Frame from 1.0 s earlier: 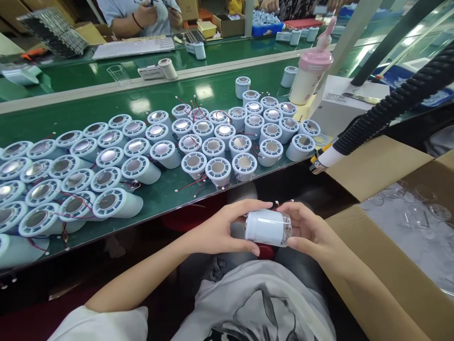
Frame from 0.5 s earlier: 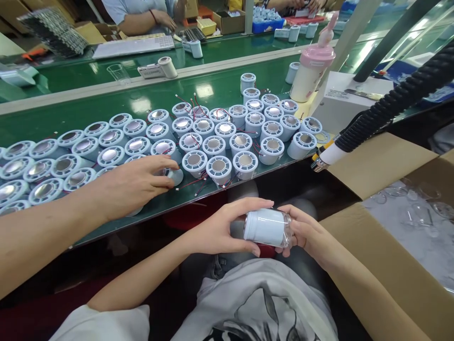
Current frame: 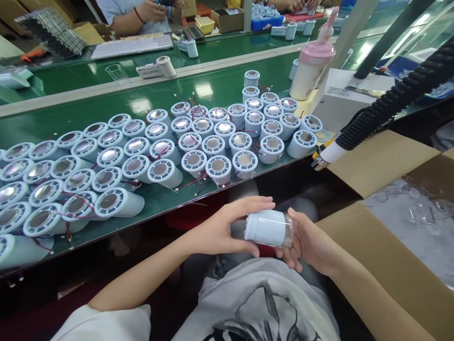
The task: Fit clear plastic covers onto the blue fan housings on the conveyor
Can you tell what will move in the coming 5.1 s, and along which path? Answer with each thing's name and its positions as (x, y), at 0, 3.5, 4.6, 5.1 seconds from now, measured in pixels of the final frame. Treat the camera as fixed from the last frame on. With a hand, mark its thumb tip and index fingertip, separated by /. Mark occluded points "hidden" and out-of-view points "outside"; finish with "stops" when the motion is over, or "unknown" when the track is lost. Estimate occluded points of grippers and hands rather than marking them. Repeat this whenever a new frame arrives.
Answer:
light blue fan housing: (266, 228) (198, 73) stops
light blue fan housing: (165, 173) (169, 198) (251, 226) (255, 222)
clear plastic cover: hidden (312, 228) (267, 228) (267, 224)
left hand: (259, 261)/(277, 208) (160, 189)/(182, 181) (258, 254)/(262, 210) (259, 246)/(257, 201)
right hand: (282, 207)/(276, 242) (319, 231)/(300, 214) (274, 221)/(276, 237) (274, 239)/(266, 221)

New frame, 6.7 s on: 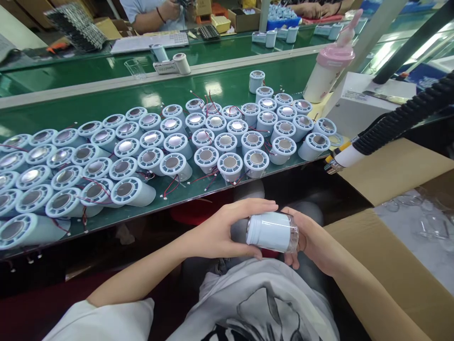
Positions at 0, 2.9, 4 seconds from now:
light blue fan housing: (270, 232) (211, 80) (211, 80)
light blue fan housing: (175, 167) (210, 213) (266, 217)
clear plastic cover: hidden (294, 235) (275, 219)
left hand: (258, 262)/(280, 211) (213, 186)/(222, 201) (267, 239)/(273, 201)
right hand: (290, 212)/(281, 230) (294, 242)/(283, 222) (286, 212)/(285, 220)

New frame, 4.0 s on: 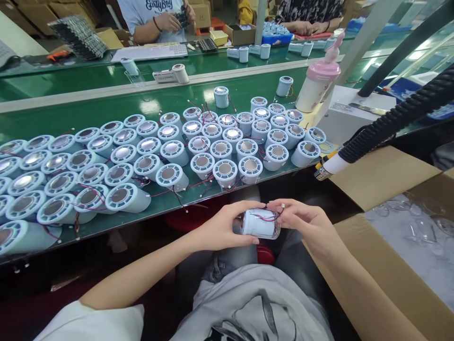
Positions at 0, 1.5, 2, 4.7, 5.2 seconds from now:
light blue fan housing: (259, 224) (279, 207) (306, 186) hidden hidden
clear plastic cover: (268, 225) (285, 212) (307, 192) hidden hidden
left hand: (261, 245)/(267, 208) (277, 217)/(278, 184) (306, 189)/(305, 172) (157, 213)/(173, 210) unknown
right hand: (279, 218)/(278, 226) (297, 207)/(286, 206) (320, 189)/(306, 192) unknown

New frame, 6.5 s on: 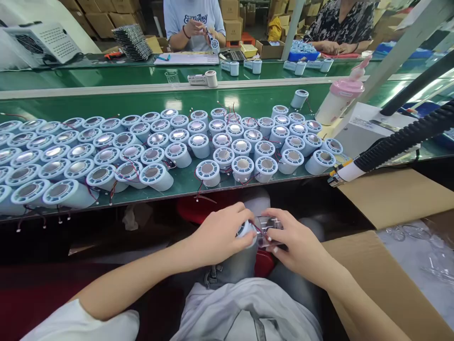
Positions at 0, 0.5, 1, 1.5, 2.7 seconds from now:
light blue fan housing: (246, 233) (253, 233) (259, 231) (262, 238) (262, 241)
clear plastic cover: (270, 232) (268, 236) (268, 233) (269, 239) (269, 242)
left hand: (255, 235)/(257, 231) (258, 259)/(267, 219) (260, 252)/(264, 210) (257, 270)/(268, 214) (257, 269)/(270, 224)
right hand: (271, 241)/(264, 243) (272, 226)/(275, 245) (273, 249)/(267, 225) (276, 253)/(272, 224) (277, 218)/(265, 258)

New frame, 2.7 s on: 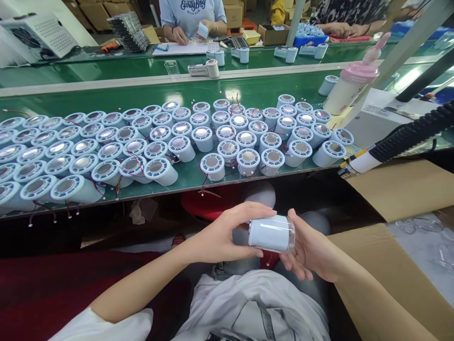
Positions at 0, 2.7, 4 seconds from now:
light blue fan housing: (270, 234) (247, 88) (247, 88)
light blue fan housing: (213, 167) (211, 188) (254, 235)
clear plastic cover: hidden (330, 226) (280, 229)
left hand: (266, 262)/(279, 216) (216, 179)/(217, 181) (265, 233)/(268, 226)
right hand: (283, 211)/(272, 251) (341, 222)/(322, 206) (278, 244)/(281, 243)

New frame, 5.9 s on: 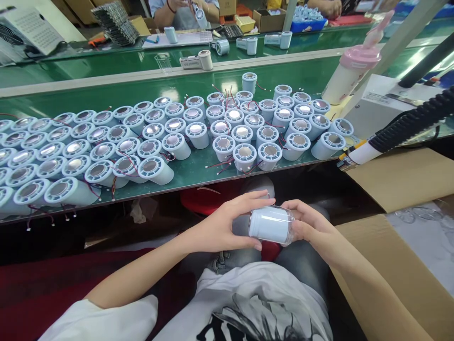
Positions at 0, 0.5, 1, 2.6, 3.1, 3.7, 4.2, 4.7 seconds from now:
light blue fan housing: (270, 224) (271, 228) (272, 225) hidden (217, 61) stops
light blue fan housing: (224, 149) (224, 149) (224, 149) (224, 149) (218, 149) (207, 189) (237, 237) (248, 218)
clear plastic cover: hidden hidden hidden hidden hidden (301, 219) (263, 217) (267, 223)
right hand: (288, 221)/(281, 213) (289, 206)/(280, 224) (285, 205)/(273, 243) unknown

